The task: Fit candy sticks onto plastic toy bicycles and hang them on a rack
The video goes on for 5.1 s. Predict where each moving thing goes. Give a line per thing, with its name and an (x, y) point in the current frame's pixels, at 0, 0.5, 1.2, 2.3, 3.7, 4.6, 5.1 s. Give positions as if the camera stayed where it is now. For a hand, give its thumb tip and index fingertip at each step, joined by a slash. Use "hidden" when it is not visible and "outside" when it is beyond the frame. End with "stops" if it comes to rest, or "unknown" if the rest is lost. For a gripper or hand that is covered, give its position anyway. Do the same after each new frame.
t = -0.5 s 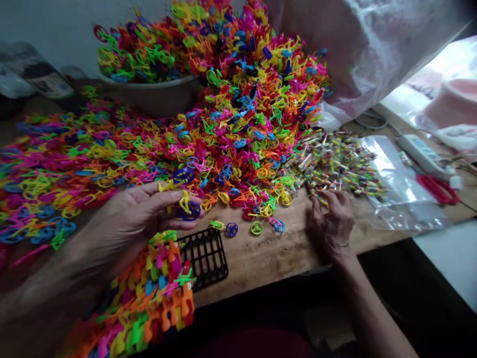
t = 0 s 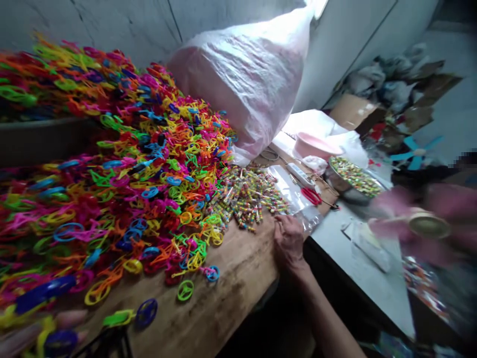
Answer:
yellow toy bicycle with purple wheels: hidden hidden (60, 335) (75, 343) outside outside outside
wrapped candy stick: hidden hidden (93, 307) (100, 316) hidden hidden hidden
right hand: (276, 224)/(272, 219) (278, 214)/(276, 209) (113, 306)/(101, 299) (123, 324)/(98, 321) outside outside (26, 345)/outside

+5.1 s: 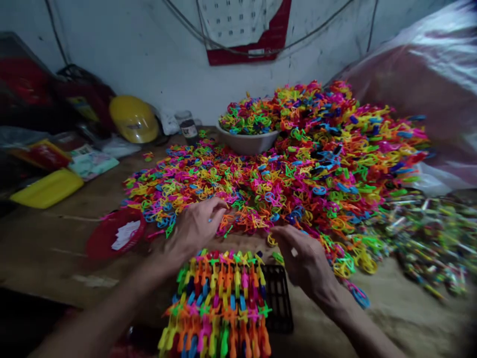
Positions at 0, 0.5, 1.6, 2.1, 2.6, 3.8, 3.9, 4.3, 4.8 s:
pink toy bicycle with green wheel: hidden hidden (247, 205) (247, 209) (253, 207) (248, 208) (248, 209) (253, 212) (253, 216)
left hand: (226, 214)/(227, 211) (209, 226)/(208, 223) (239, 204)/(238, 199) (238, 210)/(245, 200) (249, 204)/(250, 204) (251, 203)/(244, 200) (251, 203)/(245, 200) (254, 206)/(250, 202) (254, 206)/(255, 204)
right hand: (276, 240)/(268, 237) (225, 201)/(222, 190) (257, 204)/(257, 197) (256, 207)/(254, 205) (262, 197)/(259, 209) (259, 202)/(255, 205) (261, 199)/(261, 202) (259, 206)/(259, 204) (265, 210)/(261, 206)

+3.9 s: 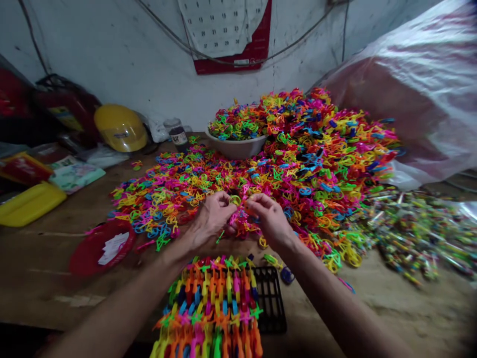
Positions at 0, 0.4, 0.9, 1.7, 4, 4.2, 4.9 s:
pink toy bicycle with green wheel: (237, 213) (242, 215) (243, 219) (246, 216) hidden hidden hidden
left hand: (240, 206)/(235, 204) (243, 210)/(239, 206) (243, 209)/(244, 207) (246, 215)/(242, 216) (244, 241)/(244, 234) (227, 234)/(226, 233) (251, 215)/(244, 219)
right hand: (249, 202)/(250, 206) (248, 209)/(248, 207) (253, 212)/(250, 209) (255, 211)/(253, 204) (326, 278)/(321, 283) (283, 246)/(276, 246) (296, 223)/(291, 228)

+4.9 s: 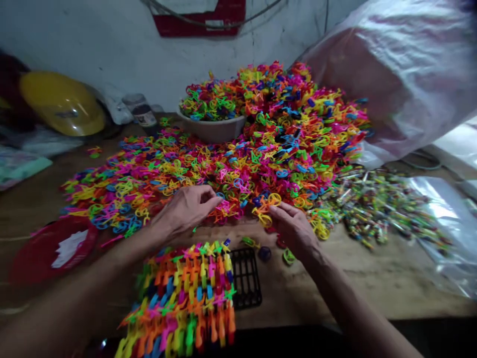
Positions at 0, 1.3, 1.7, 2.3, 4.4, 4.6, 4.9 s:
orange toy bicycle with yellow wheels: (266, 209) (265, 224) (271, 228) (280, 234) hidden hidden hidden
wrapped candy stick: hidden hidden (392, 241) (300, 235) hidden hidden hidden
right hand: (271, 205)/(268, 211) (269, 255)/(268, 232) (394, 242)/(384, 239) (310, 245)/(306, 236) (446, 346)/(445, 355) (458, 294)/(445, 303) (387, 227)/(393, 227)

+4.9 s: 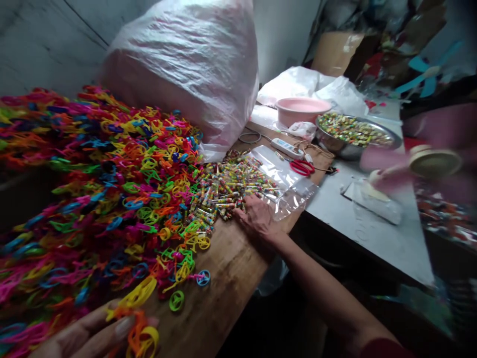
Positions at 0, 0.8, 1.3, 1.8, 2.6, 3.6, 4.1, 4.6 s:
orange toy bicycle with yellow wheels: hidden (126, 311) outside outside (127, 353) outside outside outside
wrapped candy stick: hidden (163, 263) (88, 352) outside outside hidden hidden hidden
right hand: (239, 208)/(244, 204) (182, 263)/(173, 257) (116, 345)/(83, 357) outside (125, 357)/outside outside outside outside

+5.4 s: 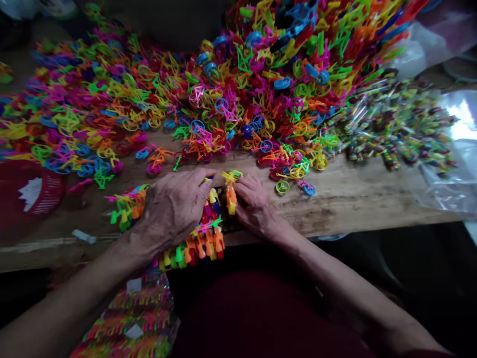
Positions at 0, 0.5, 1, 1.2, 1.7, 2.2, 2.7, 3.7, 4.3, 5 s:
orange toy bicycle with yellow wheels: (230, 193) (236, 230) (226, 224) (224, 224) (218, 227) (218, 220) (221, 224) stops
pink toy bicycle with blue and red wheels: hidden hidden hidden hidden hidden hidden hidden (244, 132) (245, 126) (237, 119)
left hand: (213, 184)/(215, 175) (211, 184)/(215, 175) (229, 222)/(229, 187) (232, 220)/(232, 199) (225, 216)/(238, 186) (221, 212)/(235, 170) (161, 148)/(161, 144) (251, 124)/(240, 129) (253, 127)/(249, 131) (239, 130)/(243, 134)
right hand: (234, 195)/(230, 198) (232, 229)/(231, 232) (231, 228)/(228, 229) (232, 229)/(229, 231) (296, 197)/(292, 187) (279, 177)/(274, 177) (205, 142)/(199, 121) (295, 154)/(298, 112) (372, 130)/(369, 132) (374, 118)/(379, 114)

